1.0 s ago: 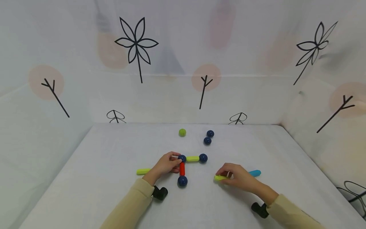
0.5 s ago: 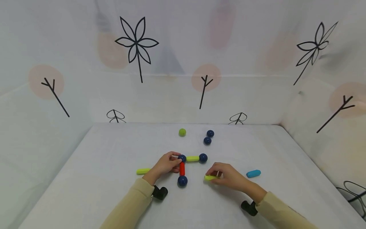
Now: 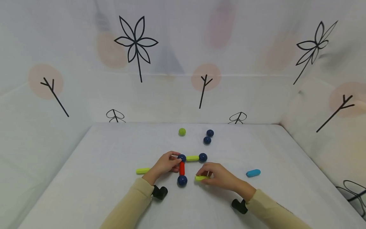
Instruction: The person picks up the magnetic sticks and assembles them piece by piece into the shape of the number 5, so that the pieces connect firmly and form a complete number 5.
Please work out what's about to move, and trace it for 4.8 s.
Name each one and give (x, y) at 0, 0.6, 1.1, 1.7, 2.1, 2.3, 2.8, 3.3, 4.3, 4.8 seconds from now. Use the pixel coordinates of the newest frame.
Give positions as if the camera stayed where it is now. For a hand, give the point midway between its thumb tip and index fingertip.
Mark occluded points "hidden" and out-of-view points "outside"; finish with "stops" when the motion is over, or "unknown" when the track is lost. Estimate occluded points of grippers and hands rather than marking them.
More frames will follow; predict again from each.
lime green magnetic stick: (202, 178) (194, 180) stops
dark blue magnetic ball: (207, 141) (207, 141) (207, 141) (207, 141) (207, 141) (207, 141) (207, 141) (207, 141) (210, 144) (212, 150)
right hand: (204, 179) (197, 182) (198, 182) (205, 171) (208, 162) (211, 158) (214, 150) (214, 146) (215, 145) (217, 151)

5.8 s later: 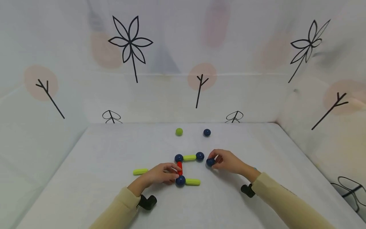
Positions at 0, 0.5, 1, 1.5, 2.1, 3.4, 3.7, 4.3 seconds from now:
dark blue magnetic ball: (210, 163) (207, 170) (207, 174) (205, 176) stops
right hand: (216, 164) (212, 172) (212, 175) (211, 177) (210, 179) (229, 173) (237, 173) (247, 175)

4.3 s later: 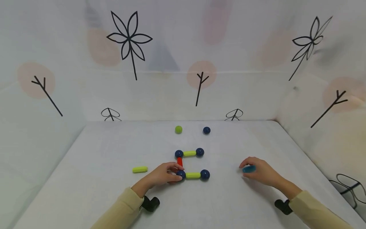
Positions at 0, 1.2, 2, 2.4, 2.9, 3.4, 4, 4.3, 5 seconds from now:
light blue magnetic stick: (249, 169) (234, 173) (223, 176) (218, 179) (210, 180) stops
right hand: (247, 173) (238, 175) (225, 175) (218, 172) (212, 170) (211, 171) (215, 159) (215, 150) (215, 134)

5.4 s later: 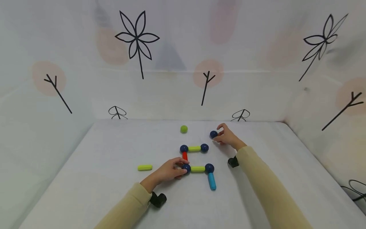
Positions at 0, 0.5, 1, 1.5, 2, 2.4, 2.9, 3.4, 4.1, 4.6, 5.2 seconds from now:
dark blue magnetic ball: (213, 135) (214, 143) (214, 152) (213, 167) (213, 187) (215, 196) stops
lime green magnetic stick: (145, 167) (145, 167) (145, 167) (145, 167) (145, 167) (145, 167) (145, 167) (145, 167) (145, 167) (146, 167) (153, 169)
left hand: (193, 169) (193, 169) (193, 169) (193, 169) (193, 169) (193, 169) (193, 169) (180, 163) (158, 168) (155, 169) (162, 171)
right hand: (221, 134) (219, 144) (218, 153) (218, 168) (218, 188) (219, 199) stops

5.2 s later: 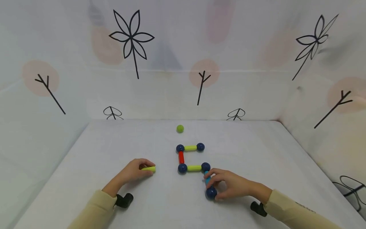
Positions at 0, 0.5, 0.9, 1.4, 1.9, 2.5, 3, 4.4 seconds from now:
lime green magnetic stick: (149, 169) (159, 173) (167, 176) (176, 181) (189, 187) (200, 193) (199, 195) (198, 196)
left hand: (158, 171) (169, 174) (178, 178) (187, 183) (198, 188) (207, 195) (207, 193) (185, 142)

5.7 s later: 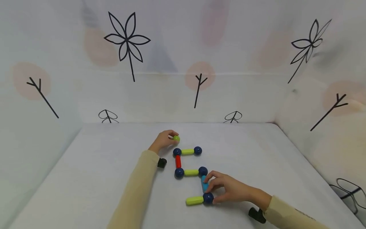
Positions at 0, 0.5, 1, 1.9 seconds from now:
lime green magnetic ball: (176, 139) (171, 145) (174, 165) (181, 202)
left hand: (183, 139) (177, 145) (180, 165) (187, 203)

